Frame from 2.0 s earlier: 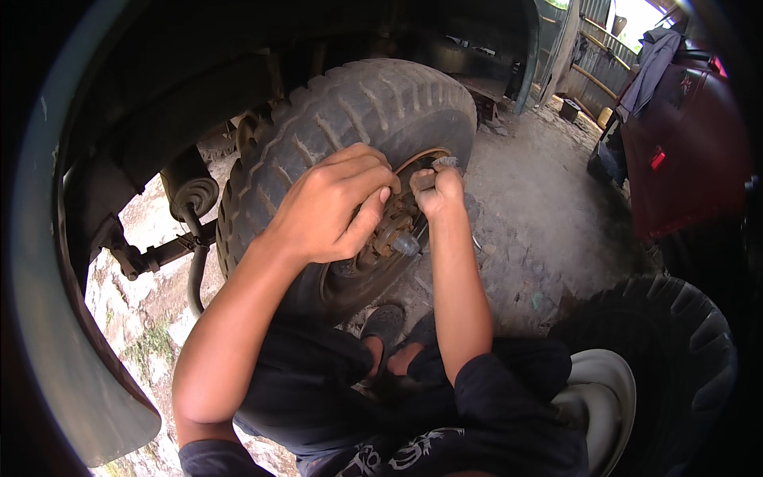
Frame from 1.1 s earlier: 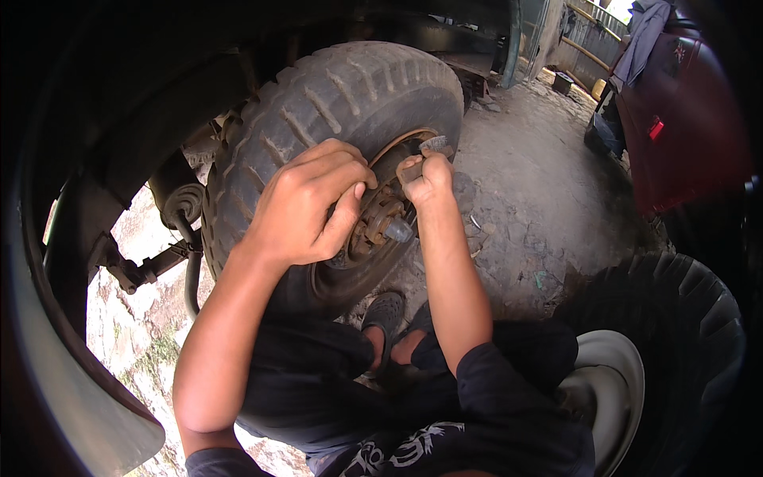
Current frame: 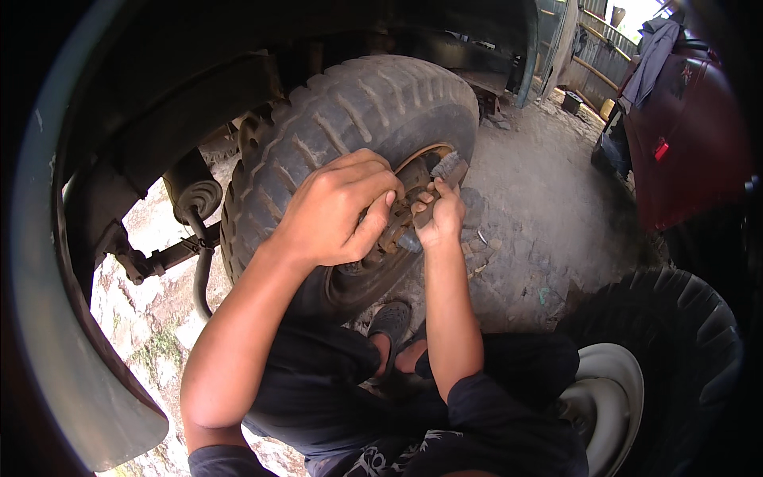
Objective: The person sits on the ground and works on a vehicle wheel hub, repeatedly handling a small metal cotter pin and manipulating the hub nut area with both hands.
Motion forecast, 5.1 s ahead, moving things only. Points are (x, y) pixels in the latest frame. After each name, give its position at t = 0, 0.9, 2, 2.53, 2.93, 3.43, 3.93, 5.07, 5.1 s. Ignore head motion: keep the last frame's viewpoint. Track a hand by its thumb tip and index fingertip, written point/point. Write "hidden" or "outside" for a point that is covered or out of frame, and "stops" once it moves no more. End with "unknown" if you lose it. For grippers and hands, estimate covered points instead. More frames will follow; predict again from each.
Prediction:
wire brush: (439, 188) (447, 182) (408, 243) (287, 322) (456, 286) (435, 297) (473, 293) stops
piece of brown sandpaper: hidden hidden (454, 254) (454, 254) (454, 254) (454, 254) (460, 263) (487, 219) (494, 212)
left hand: (384, 198)/(392, 196) (380, 205)/(385, 199) (391, 202)/(394, 193) (395, 197)/(399, 188) (422, 229)/(422, 223) (404, 260)/(399, 251) (391, 288)/(387, 274) (409, 286)/(410, 257) (408, 281)/(410, 251)
right hand: (438, 179)/(437, 179) (424, 180)/(430, 169) (410, 234)/(432, 212) (414, 268)/(431, 240) (455, 282)/(470, 281) (438, 266)/(442, 267) (435, 281)/(440, 272) (433, 234)/(434, 235) (435, 227)/(435, 227)

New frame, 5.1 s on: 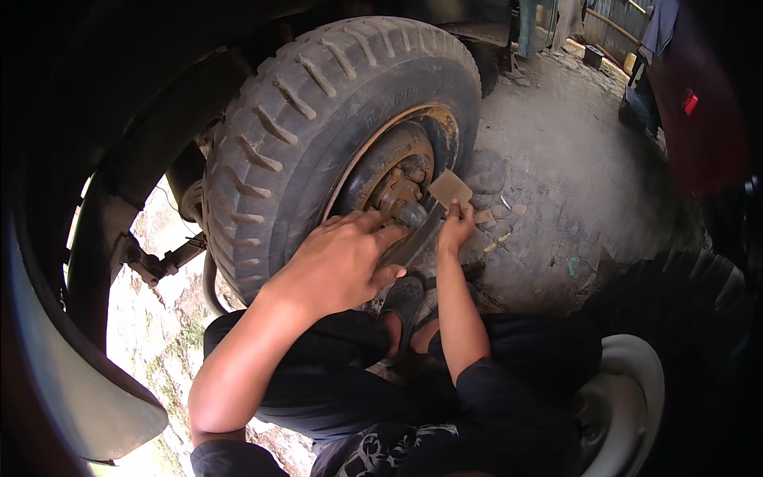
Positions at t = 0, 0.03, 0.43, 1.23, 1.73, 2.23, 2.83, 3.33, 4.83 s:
piece of brown sandpaper: (449, 190) (442, 182) (396, 216) (402, 247) (406, 225) (407, 228) (416, 231) (407, 238) (415, 243)
left hand: (396, 265)/(398, 233) (393, 261)/(396, 226) (390, 244)/(370, 178) (389, 236)/(384, 222) (401, 233)/(398, 215) (391, 230)/(399, 206) (392, 234)/(397, 208) (385, 226)/(394, 206) (363, 228)/(370, 200)
right hand: (446, 200)/(448, 200) (446, 193)/(446, 192) (424, 219)/(413, 206) (404, 236)/(408, 222) (395, 243)/(408, 202) (418, 229)/(436, 191) (422, 232)/(420, 207) (416, 236)/(412, 214) (405, 231)/(406, 226)

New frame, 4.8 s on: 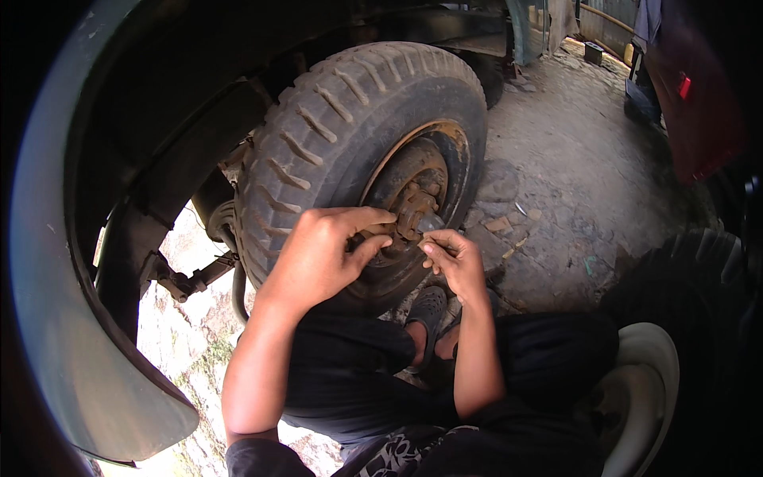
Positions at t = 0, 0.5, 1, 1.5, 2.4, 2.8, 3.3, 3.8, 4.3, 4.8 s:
piece of brown sandpaper: (426, 242) (412, 225) (409, 231) (417, 232) (422, 246) (439, 225) (432, 226) (425, 213) stops
left hand: (383, 241)/(389, 215) (357, 212)/(360, 198) (365, 223)/(366, 210) (375, 239)/(379, 222) (400, 254)/(407, 232) (425, 229)/(428, 210) (422, 226)/(431, 219) (419, 215)/(428, 203) stops
right hand: (423, 244)/(424, 239) (412, 219)/(416, 211) (409, 229)/(412, 223) (412, 230)/(415, 224) (414, 241)/(420, 235) (440, 223)/(443, 217) (429, 226)/(430, 220) (431, 205)/(426, 203) (440, 208)/(432, 207) (434, 212)/(431, 210)

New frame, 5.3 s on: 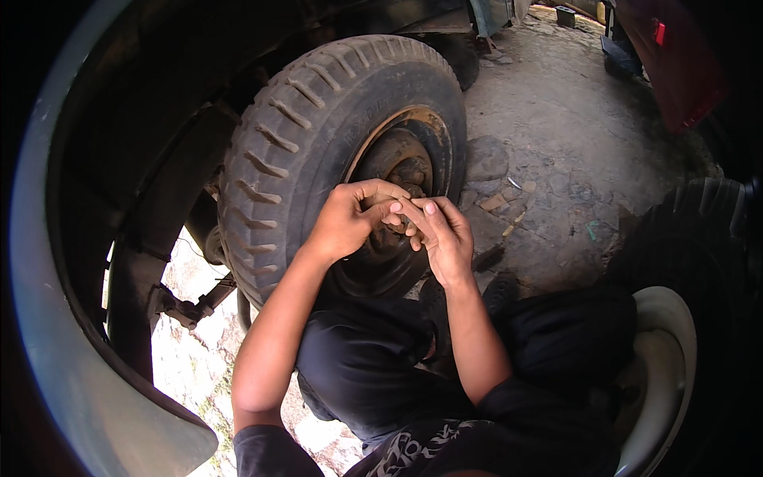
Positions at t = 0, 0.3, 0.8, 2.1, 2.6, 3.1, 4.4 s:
left hand: (398, 205)/(407, 197) (394, 204)/(403, 195) (400, 211)/(402, 204) (397, 217)/(399, 208) (398, 213)/(399, 206) (401, 213)/(400, 207) (397, 193)/(401, 213)
right hand: (421, 206)/(410, 203) (412, 219)/(404, 204) (408, 218)/(404, 207) (425, 206)/(423, 201) (409, 209)/(412, 206) (407, 213)/(410, 212) (404, 203)/(407, 202)

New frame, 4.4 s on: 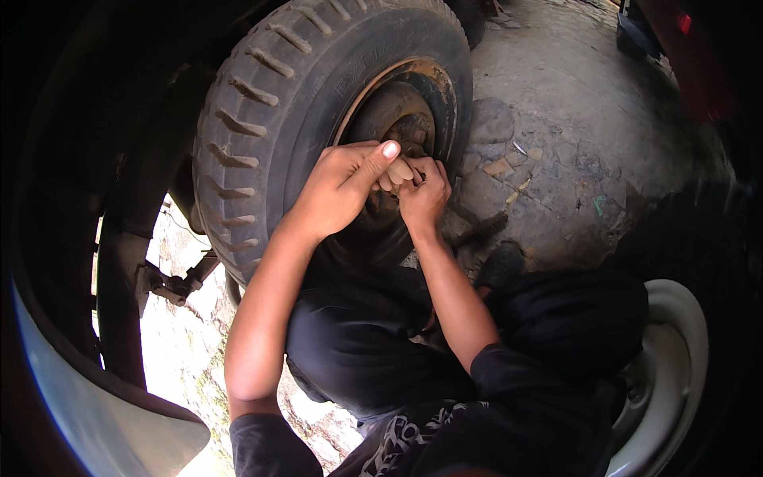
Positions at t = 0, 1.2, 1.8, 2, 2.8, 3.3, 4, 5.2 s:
piece of brown sandpaper: (412, 174) (418, 193) (398, 189) (397, 195) (405, 207) (391, 204) (392, 215) (385, 215)
left hand: (399, 153)/(402, 176) (375, 192)/(406, 178) (373, 191)/(408, 176) (371, 190)/(407, 176) (401, 193)/(406, 177) (402, 196)/(403, 180) (404, 196)/(404, 179) (394, 204)/(399, 188)
right hand: (405, 164)/(409, 163) (407, 181)/(412, 183) (385, 176)/(398, 180) (390, 184)/(397, 189) (399, 201)/(407, 203) (384, 191)/(389, 196) (381, 205)/(390, 201) (375, 204)/(379, 200)

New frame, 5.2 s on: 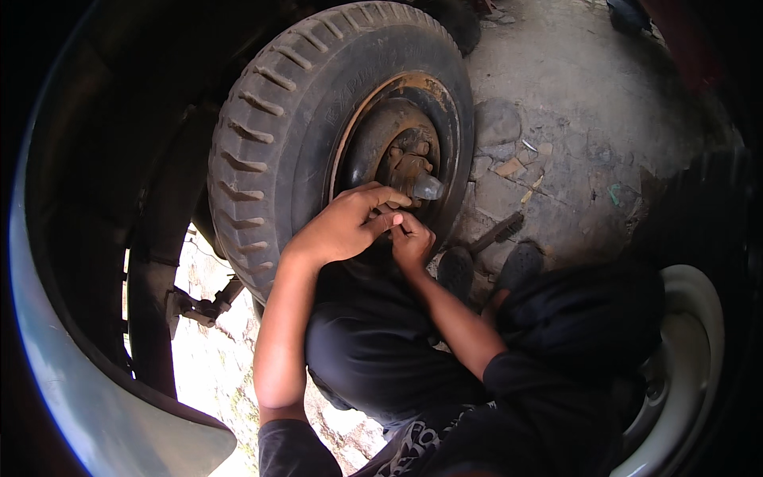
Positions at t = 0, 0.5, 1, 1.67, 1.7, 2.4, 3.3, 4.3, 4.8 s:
piece of brown sandpaper: (401, 227) (401, 219) (401, 218) (397, 225) (396, 225) (395, 218) (396, 221) (441, 172) (407, 200)
left hand: (401, 217)/(406, 201) (396, 206)/(413, 195) (375, 215)/(410, 197) (371, 219)/(408, 203) (371, 219)/(408, 202) (376, 212)/(409, 196) (384, 211)/(409, 198) (405, 184)/(402, 161) (398, 192)/(399, 171)
right hand: (390, 217)/(394, 212) (395, 215)/(397, 210) (393, 213)/(399, 210) (391, 222)/(398, 220) (390, 220)/(397, 218) (387, 215)/(392, 212) (390, 218)/(394, 218) (445, 169)/(444, 165) (406, 183)/(404, 177)

